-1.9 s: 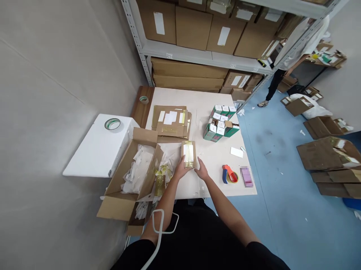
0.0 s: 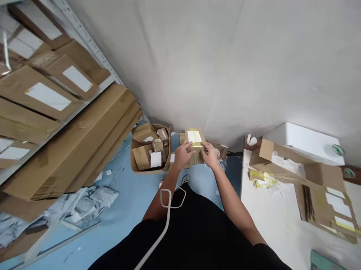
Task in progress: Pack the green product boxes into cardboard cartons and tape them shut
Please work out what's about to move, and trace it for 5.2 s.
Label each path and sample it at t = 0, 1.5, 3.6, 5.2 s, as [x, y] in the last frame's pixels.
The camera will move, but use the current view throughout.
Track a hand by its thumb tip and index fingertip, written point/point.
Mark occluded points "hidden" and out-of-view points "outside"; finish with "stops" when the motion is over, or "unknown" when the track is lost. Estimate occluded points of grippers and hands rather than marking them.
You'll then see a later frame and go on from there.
small taped carton with white label: [195, 143] [186, 161] hidden hidden
orange and blue tape dispenser: [263, 266] [263, 266] hidden outside
left hand: [195, 152]/[193, 142] [253, 147]/[257, 142] [360, 260]/[357, 260] outside
right hand: [202, 150]/[200, 143] [259, 164]/[262, 157] unknown

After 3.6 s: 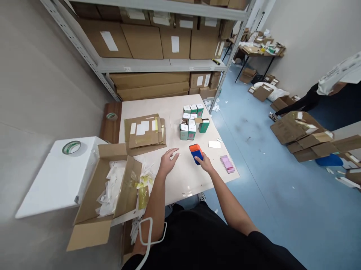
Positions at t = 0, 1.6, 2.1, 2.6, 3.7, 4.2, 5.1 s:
orange and blue tape dispenser: hidden [144, 150] [100, 158] [60, 181] [58, 184] stops
left hand: [179, 153]/[179, 149] [123, 167]/[106, 155] unknown

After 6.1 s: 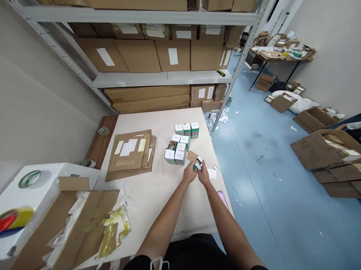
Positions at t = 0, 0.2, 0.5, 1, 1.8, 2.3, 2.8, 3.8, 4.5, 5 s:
green product box with white lid: [197, 164] [189, 172] [163, 189] [151, 203] [150, 206] [147, 211] [141, 224] [139, 228] stops
light green tumbler: hidden hidden hidden hidden [155, 201] [150, 205] [121, 211] [100, 228] [118, 212] [118, 210]
left hand: [195, 169]/[198, 161] [185, 177]/[189, 169] [160, 191]/[165, 183] [153, 210]/[153, 193] [153, 214]/[154, 194] [152, 215]/[153, 197] [142, 209]/[138, 189] [83, 238]/[69, 180] [108, 221]/[87, 173] [103, 215]/[94, 173]
right hand: [198, 170]/[203, 160] [191, 178]/[195, 167] [170, 194]/[172, 180] [160, 210]/[160, 201] [157, 205]/[159, 200] [149, 210]/[153, 203] [111, 203]/[127, 184] [83, 268]/[122, 190] [110, 237]/[143, 181] [113, 233]/[139, 182]

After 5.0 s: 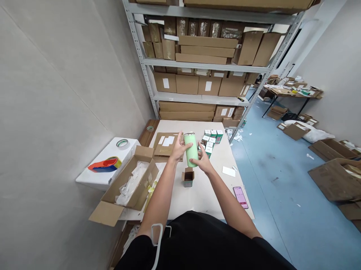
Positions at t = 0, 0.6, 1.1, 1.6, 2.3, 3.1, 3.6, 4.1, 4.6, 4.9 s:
light green tumbler: [191, 150] [191, 150] [188, 157] [187, 170] [189, 177] hidden hidden hidden hidden hidden
left hand: [194, 143]/[181, 130] [192, 143]/[183, 129] [188, 150]/[187, 144] [187, 165]/[187, 161] [193, 181]/[194, 179] [190, 177]/[188, 172] [187, 180]/[189, 176] [188, 179]/[189, 175] [187, 182]/[190, 177] [185, 185]/[189, 176]
right hand: [190, 159]/[199, 143] [189, 161]/[199, 143] [193, 166]/[197, 154] [194, 181]/[191, 176] [196, 181]/[192, 175] [195, 186]/[191, 176] [195, 185]/[194, 175] [193, 180]/[191, 176] [193, 181]/[191, 179] [192, 189]/[192, 178]

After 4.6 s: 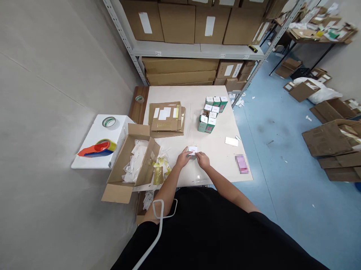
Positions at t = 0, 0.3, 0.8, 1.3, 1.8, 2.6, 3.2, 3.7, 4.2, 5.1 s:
orange and blue tape dispenser: [98, 149] [98, 149] [98, 149] [98, 149] [101, 153] [177, 140] [229, 167] stops
green product box with white lid: [192, 152] [192, 153] [180, 144] stops
left hand: [190, 157]/[193, 152] [189, 160]/[192, 151] [178, 153]/[179, 142] [139, 151]/[134, 142] [94, 181]/[87, 175] [144, 144]/[142, 139] [200, 143]/[199, 137] [209, 143]/[209, 138] [169, 134]/[169, 128] [158, 129]/[156, 125]
right hand: [197, 156]/[194, 154] [196, 162]/[195, 152] [187, 154]/[182, 143] [164, 155]/[158, 154] [107, 157]/[104, 152] [180, 147]/[180, 145] [229, 171]/[227, 169] [226, 159]/[226, 154] [192, 138]/[191, 131] [173, 134]/[172, 128]

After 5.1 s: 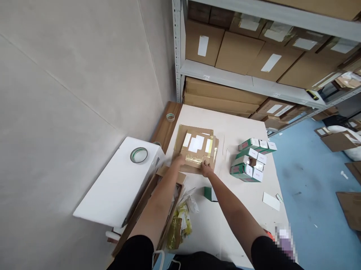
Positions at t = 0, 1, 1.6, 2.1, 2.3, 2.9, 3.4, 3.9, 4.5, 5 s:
folding cardboard carton with labels and yellow tape: [196, 148] [202, 147] [234, 142] [254, 204] [244, 215] [251, 221] [256, 234] [245, 228] [246, 232] [242, 228]
left hand: [187, 162]/[185, 154] [188, 152]/[187, 143] [212, 171]/[212, 162] [236, 233]/[233, 225] [228, 242]/[228, 236] [255, 235]/[248, 229] [248, 215]/[236, 201] [240, 234]/[229, 213] [236, 232]/[233, 219] [234, 228]/[230, 220]

